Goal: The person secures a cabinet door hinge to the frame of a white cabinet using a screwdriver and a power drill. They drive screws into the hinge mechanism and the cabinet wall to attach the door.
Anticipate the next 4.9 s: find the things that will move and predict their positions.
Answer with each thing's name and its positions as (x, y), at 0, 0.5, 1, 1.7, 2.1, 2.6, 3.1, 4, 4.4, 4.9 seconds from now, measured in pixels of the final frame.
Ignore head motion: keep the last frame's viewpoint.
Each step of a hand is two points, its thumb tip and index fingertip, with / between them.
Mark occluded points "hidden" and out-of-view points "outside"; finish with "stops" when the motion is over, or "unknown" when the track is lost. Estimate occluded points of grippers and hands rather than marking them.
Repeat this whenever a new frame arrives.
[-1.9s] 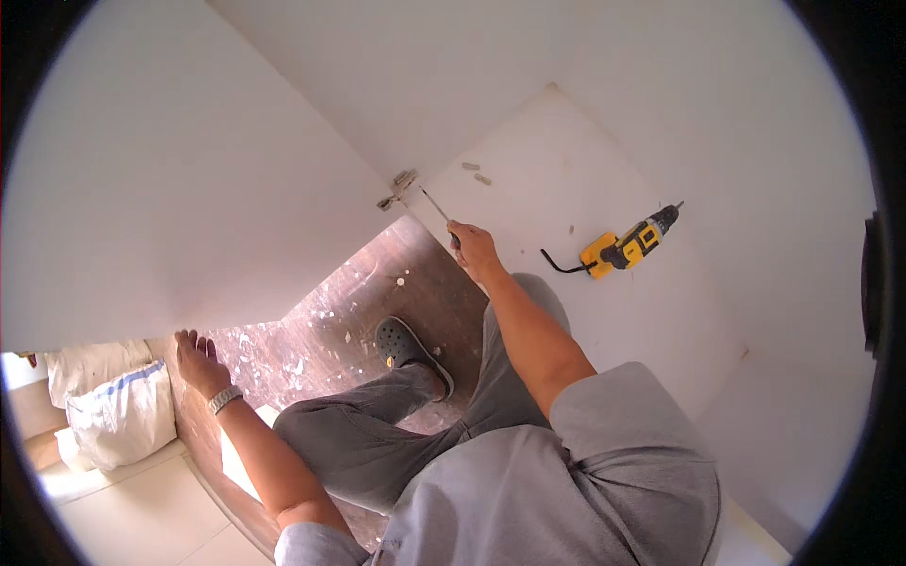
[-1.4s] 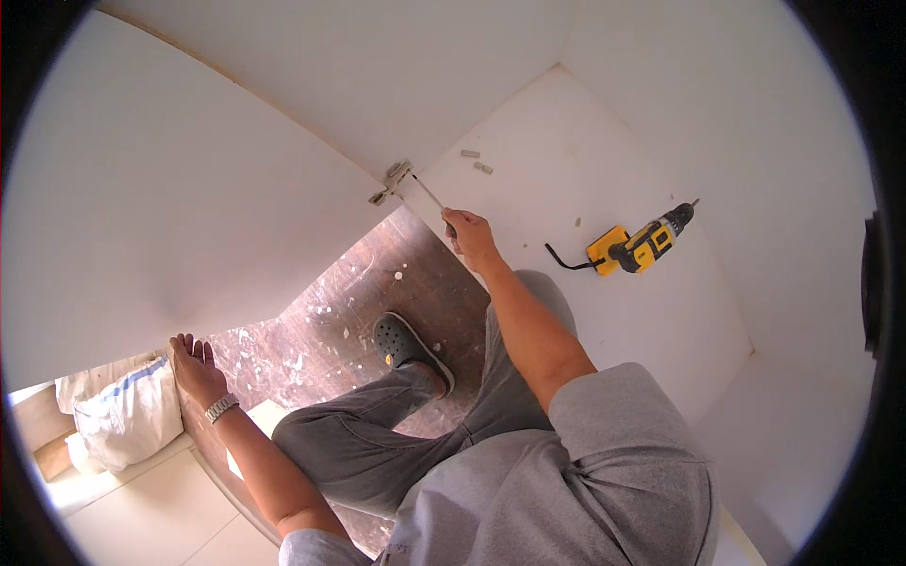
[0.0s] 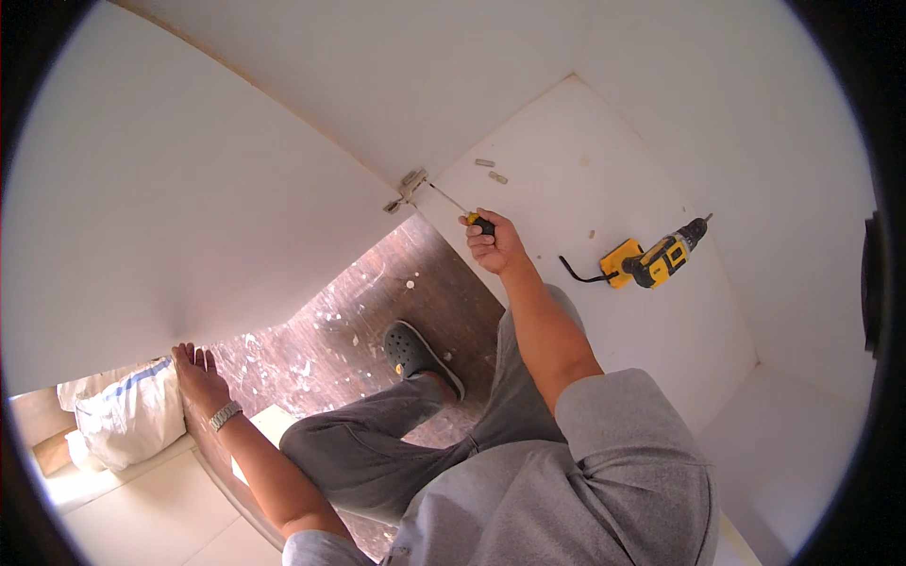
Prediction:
screwdriver with black and yellow handle: (462, 209) (455, 214) (453, 214) (453, 219) (449, 215) (453, 216) (447, 213) (451, 214) (456, 217) (472, 230)
white cabinet door: (181, 202) (179, 219) (174, 219) (176, 219) (174, 224) (172, 226) (163, 227) (159, 229) (161, 221) (164, 206)
left hand: (173, 349)/(183, 343) (135, 363)/(142, 343) (136, 361)/(144, 340) (137, 355)/(144, 337) (136, 356)/(143, 340) (138, 356)/(145, 340) (138, 355)/(145, 338) (136, 354)/(143, 337) (137, 356)/(144, 339) (140, 354)/(150, 344)
right hand: (478, 210)/(465, 220) (460, 221)/(459, 229) (460, 218)/(455, 222) (457, 219)/(454, 224) (450, 226)/(455, 225) (454, 215)/(451, 226) (451, 212)/(453, 228) (457, 213)/(451, 220) (459, 219)/(456, 223) (471, 239)/(468, 236)

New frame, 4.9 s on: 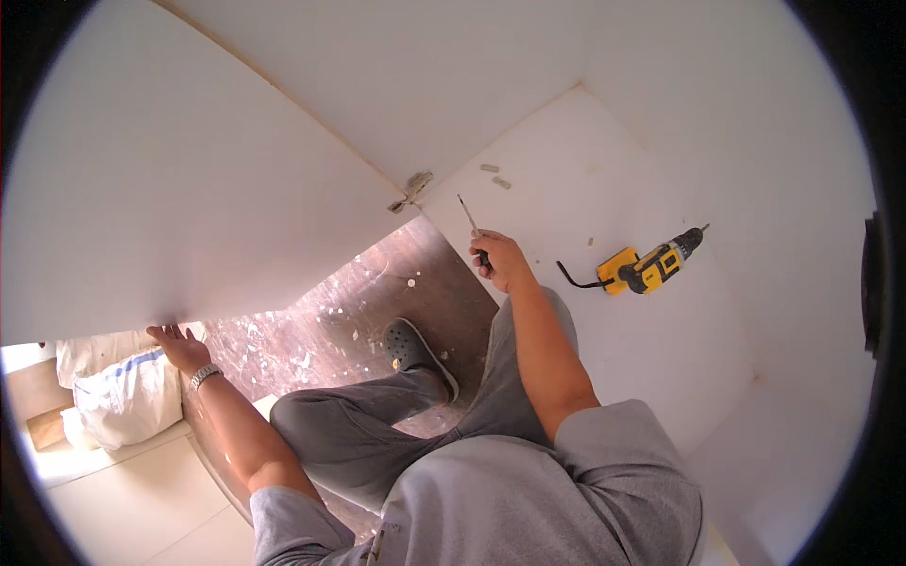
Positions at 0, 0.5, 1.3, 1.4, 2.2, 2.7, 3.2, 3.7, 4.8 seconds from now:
screwdriver with black and yellow handle: (476, 231) (474, 242) (457, 216) (456, 216) (456, 220) (457, 217) (456, 212) (455, 216) hidden
white cabinet door: (181, 191) (180, 186) (186, 188) (188, 190) (183, 195) (179, 202) (180, 212) (177, 213) (47, 141)
right hand: (474, 239)/(472, 237) (475, 247)/(472, 248) (464, 220)/(459, 224) stops

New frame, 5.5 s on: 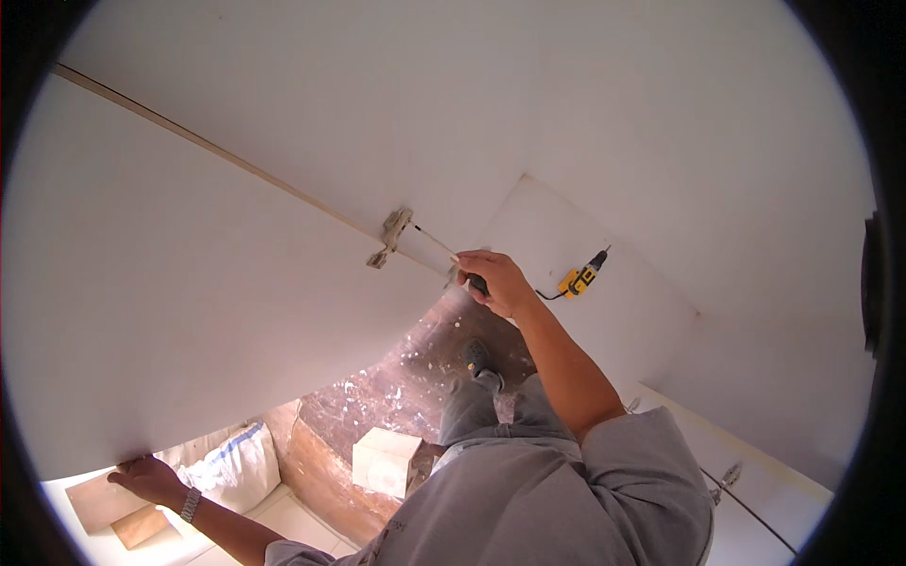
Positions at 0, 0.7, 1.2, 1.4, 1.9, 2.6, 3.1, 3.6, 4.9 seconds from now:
screwdriver with black and yellow handle: (452, 255) (440, 252) (445, 249) (446, 245) (455, 249) (451, 262) (452, 258) (514, 194) hidden
white cabinet door: (163, 276) (142, 299) (149, 296) (142, 295) (141, 280) (143, 323) (131, 299) (55, 280) (59, 259)
left hand: (111, 477)/(112, 440) (113, 460)/(114, 439) (115, 459)/(117, 440) (119, 454)/(119, 441) (116, 456)/(118, 434) (119, 468)/(120, 444) (118, 456)/(121, 433) (123, 448)/(123, 426) (121, 443)/(125, 421)
right hand: (465, 259)/(456, 261) (446, 265)/(451, 257) (454, 260)/(454, 267) (456, 249)/(458, 254) (462, 245)/(454, 251) (458, 259)/(450, 264) (462, 254)/(456, 261) (535, 222)/(516, 204) unknown

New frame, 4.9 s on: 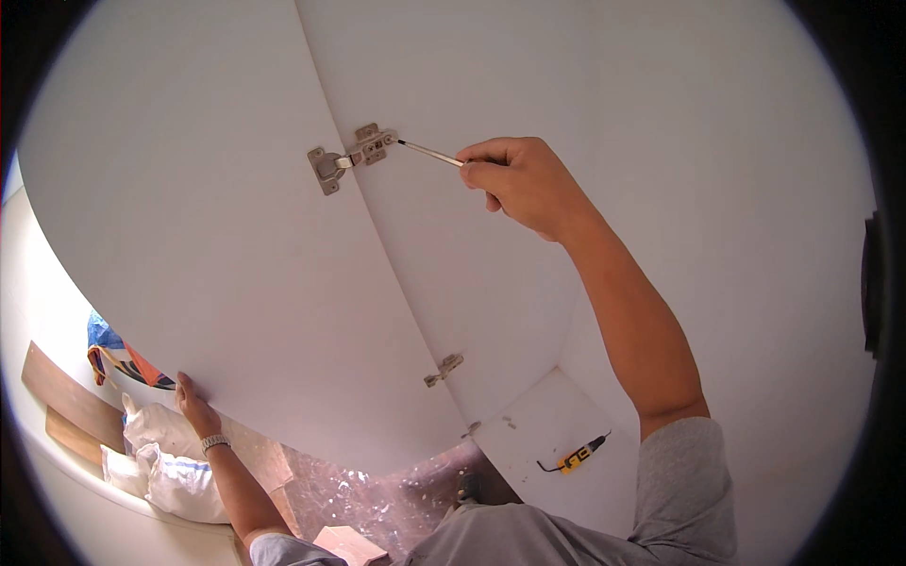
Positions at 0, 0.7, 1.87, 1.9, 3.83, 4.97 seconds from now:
screwdriver with black and yellow handle: (456, 161) (440, 156) hidden hidden (632, 383) hidden
white cabinet door: (219, 241) (226, 238) (191, 225) (192, 226) (289, 318) (177, 158)
left hand: (178, 375)/(189, 368) (180, 376)/(191, 375) (174, 377)/(181, 371) (177, 378)/(184, 372) (167, 336)/(154, 317) (379, 160)/(378, 154)
right hand: (470, 174)/(465, 173) (447, 159)/(452, 172) (462, 180)/(463, 184) (459, 182)/(461, 185) (635, 399)/(639, 387) unknown

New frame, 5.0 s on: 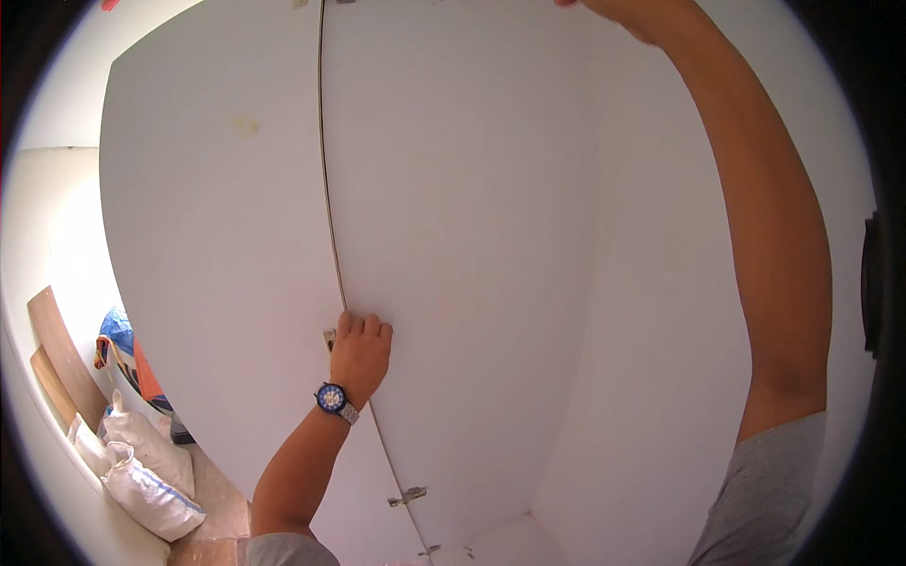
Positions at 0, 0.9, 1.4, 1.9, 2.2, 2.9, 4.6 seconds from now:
white cabinet door: (234, 304) (234, 304) (234, 304) (234, 304) (234, 304) (234, 304) (219, 340)
left hand: (379, 339)/(380, 333) (393, 342)/(386, 336) (387, 360)/(386, 353) (385, 359)/(384, 356) (384, 356)/(384, 353) (383, 355)/(383, 352) (271, 530)/(270, 525)

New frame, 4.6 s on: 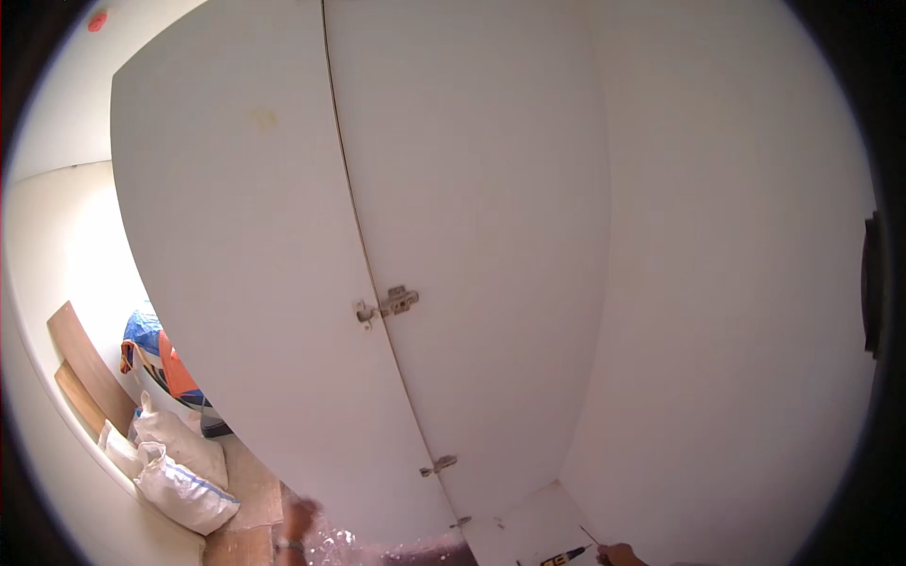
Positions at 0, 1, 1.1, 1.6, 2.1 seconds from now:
screwdriver with black and yellow handle: (596, 543) outside outside outside outside
white cabinet door: (269, 318) (267, 290) (266, 291) (248, 302) (261, 322)
left hand: (322, 508)/(320, 503) (236, 433)/(241, 443) (237, 438)/(240, 446) (239, 473)/(242, 474) (241, 475)/(243, 473)
right hand: (595, 558)/(601, 555) outside outside outside outside

